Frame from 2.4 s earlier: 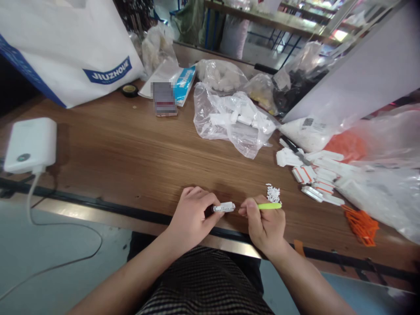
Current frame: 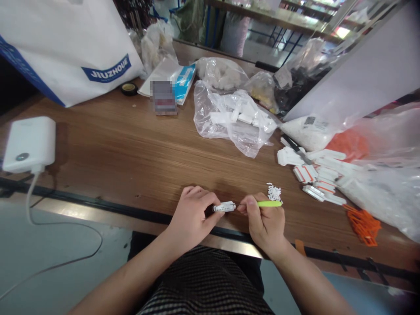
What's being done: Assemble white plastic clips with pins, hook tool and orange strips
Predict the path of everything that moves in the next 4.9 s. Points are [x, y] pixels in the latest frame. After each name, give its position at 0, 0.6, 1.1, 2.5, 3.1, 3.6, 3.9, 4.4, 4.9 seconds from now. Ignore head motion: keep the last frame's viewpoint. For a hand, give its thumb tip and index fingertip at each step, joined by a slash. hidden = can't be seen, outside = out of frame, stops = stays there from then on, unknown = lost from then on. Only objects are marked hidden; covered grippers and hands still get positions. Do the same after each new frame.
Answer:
green-handled hook tool: [266, 204] [273, 204] [268, 205] [274, 205] [270, 204] [279, 210] [268, 205] [352, 218] [273, 186]
right hand: [247, 198]/[240, 209] [254, 197]/[244, 209] [249, 199]/[242, 210] [254, 198]/[244, 209] [252, 198]/[243, 210] [254, 200]/[245, 211] [251, 198]/[242, 209] [291, 187]/[285, 187] [265, 170]/[256, 167]

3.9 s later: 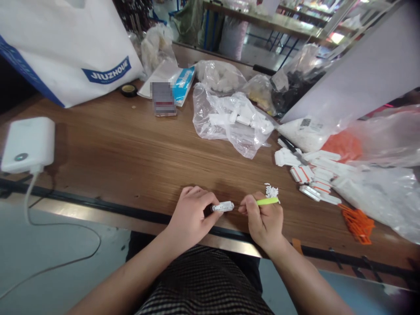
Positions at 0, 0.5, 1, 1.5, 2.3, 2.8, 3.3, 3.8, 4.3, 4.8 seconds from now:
green-handled hook tool: [264, 202] [325, 204] [264, 180] [240, 164] stops
white plastic clip: [223, 207] [223, 207] [224, 210] [223, 210] [221, 210] [221, 209] [221, 209] [230, 213] [245, 218] [245, 220]
orange plastic strip: hidden hidden hidden hidden [351, 218] [308, 235] [303, 220] [292, 217] [259, 223] [253, 226]
left hand: [221, 210]/[220, 209] [218, 212]/[219, 208] [223, 216]/[223, 211] [222, 212]/[222, 210] [221, 212]/[219, 210] [220, 213]/[218, 210] [221, 212]/[225, 204] [230, 217]/[235, 211] [243, 226]/[246, 211] [244, 228]/[246, 212]
right hand: [249, 198]/[241, 209] [288, 187]/[282, 186] [263, 171]/[254, 168] [331, 200]/[324, 196] [346, 223]/[348, 225] [311, 232]/[307, 237] [308, 226]/[307, 228] [295, 224]/[295, 227] [260, 228]/[260, 233] [252, 231]/[253, 240]

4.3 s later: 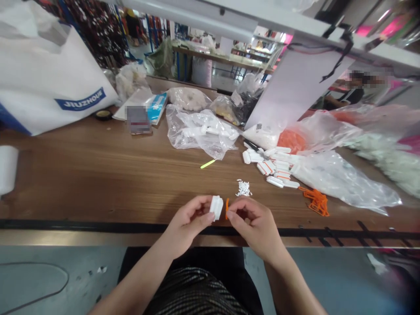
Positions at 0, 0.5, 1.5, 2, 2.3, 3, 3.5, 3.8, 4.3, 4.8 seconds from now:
white plastic clip: [216, 207] [216, 209] [216, 210] [217, 210] [215, 208] [214, 210] [211, 207] [207, 202] stops
orange plastic strip: [227, 208] [222, 212] [222, 213] [223, 214] [220, 210] [220, 212] [215, 208] [209, 202] [207, 203] [206, 202]
left hand: [214, 214]/[217, 202] [214, 215]/[216, 202] [215, 216]/[220, 205] [214, 213]/[221, 203] [218, 216]/[221, 207] [216, 216]/[219, 206] [213, 214]/[215, 199] [208, 208]/[209, 193] [205, 205]/[206, 192] [203, 205]/[205, 192]
right hand: [228, 212]/[229, 217] [221, 216]/[223, 224] [222, 210]/[228, 219] [223, 211]/[226, 209] [219, 212]/[222, 210] [222, 210]/[220, 211] [215, 209]/[216, 206] [215, 213]/[211, 208] [216, 214]/[211, 215] [216, 216]/[212, 219]

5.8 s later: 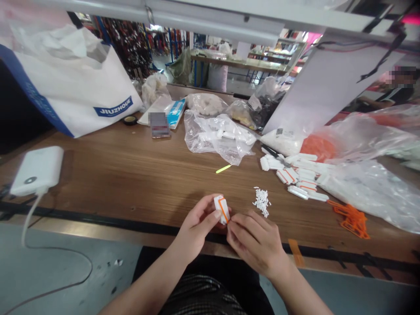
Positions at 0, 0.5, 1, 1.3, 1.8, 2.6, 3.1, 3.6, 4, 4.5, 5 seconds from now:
white plastic clip: [222, 210] [223, 209] [223, 209] [223, 205] [224, 207] [228, 213] [232, 222] [230, 225] [226, 226] [223, 220] [220, 214]
orange plastic strip: [223, 211] [225, 210] [223, 211] [223, 203] [224, 205] [228, 212] [230, 223] [227, 226] [226, 224] [224, 218] [222, 213]
left hand: [220, 211]/[222, 198] [224, 212]/[224, 199] [222, 212]/[225, 195] [220, 209]/[226, 195] [223, 210]/[228, 198] [225, 214]/[234, 205] [232, 217]/[241, 215] [229, 215]/[235, 210] [227, 214]/[231, 211] [221, 208]/[225, 205] [217, 203]/[221, 201]
right hand: [231, 227]/[228, 228] [232, 222]/[230, 229] [231, 216]/[229, 218] [226, 214]/[225, 217] [229, 211]/[229, 214] [235, 210]/[231, 209] [236, 215]/[234, 218] [233, 215]/[234, 219] [229, 213]/[234, 220] [225, 222]/[227, 217] [222, 226]/[225, 216]

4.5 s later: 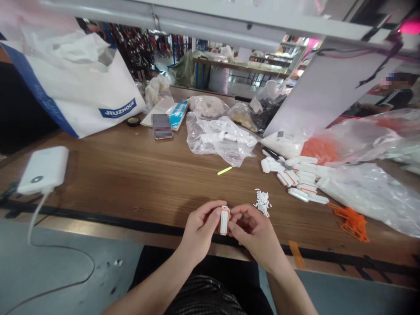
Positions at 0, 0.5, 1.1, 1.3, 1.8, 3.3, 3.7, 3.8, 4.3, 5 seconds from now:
white plastic clip: [224, 220] [222, 215] [229, 209] [228, 209] [233, 218] hidden hidden hidden hidden hidden
orange plastic strip: [226, 219] [224, 213] [227, 209] [226, 209] [231, 216] hidden hidden hidden hidden hidden
clear plastic bag with label: [230, 141] [230, 141] [230, 141] [230, 141] [230, 141] [231, 142] [234, 136] [235, 132] [246, 119] [257, 103]
left hand: [222, 209]/[227, 206] [219, 204]/[222, 201] [229, 218]/[227, 195] [228, 218]/[227, 196] [228, 224]/[237, 206] [207, 205]/[208, 199] stops
right hand: [226, 222]/[229, 218] [224, 227]/[227, 217] [234, 216]/[237, 219] [234, 217]/[235, 217] [238, 219]/[236, 218] [245, 132]/[249, 131] [254, 115]/[255, 117] [261, 105]/[260, 105] [276, 91]/[272, 93] [305, 79]/[297, 83]

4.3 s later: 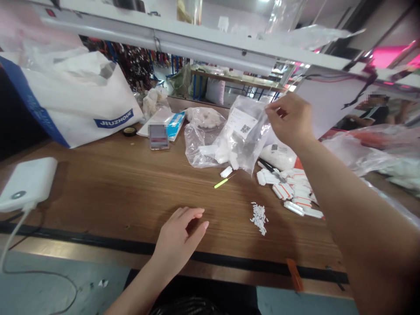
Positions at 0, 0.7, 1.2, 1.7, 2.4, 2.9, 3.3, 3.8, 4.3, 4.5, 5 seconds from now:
clear plastic bag with label: [241, 134] [252, 121] [241, 128] [221, 125] stops
white plastic clip: hidden [222, 159] [222, 159] [222, 159] [219, 158] [223, 157] [228, 222] [231, 225] [228, 240] stops
left hand: [203, 222]/[204, 214] [203, 222]/[204, 214] [203, 221]/[204, 214] [204, 222]/[204, 214] [204, 222]/[204, 214] [203, 222]/[204, 214] [220, 233]/[229, 222] [219, 232]/[228, 225] [216, 238]/[225, 238] [216, 239]/[225, 237] [216, 238]/[221, 231]
right hand: [269, 110]/[265, 111] [295, 102]/[288, 105] [271, 113]/[265, 112] [240, 128]/[244, 127] [221, 160]/[217, 156] [225, 162]/[223, 157] [230, 230]/[227, 229] [231, 247]/[222, 229] [270, 221]/[267, 224] [276, 222]/[269, 224] [274, 220]/[272, 226]

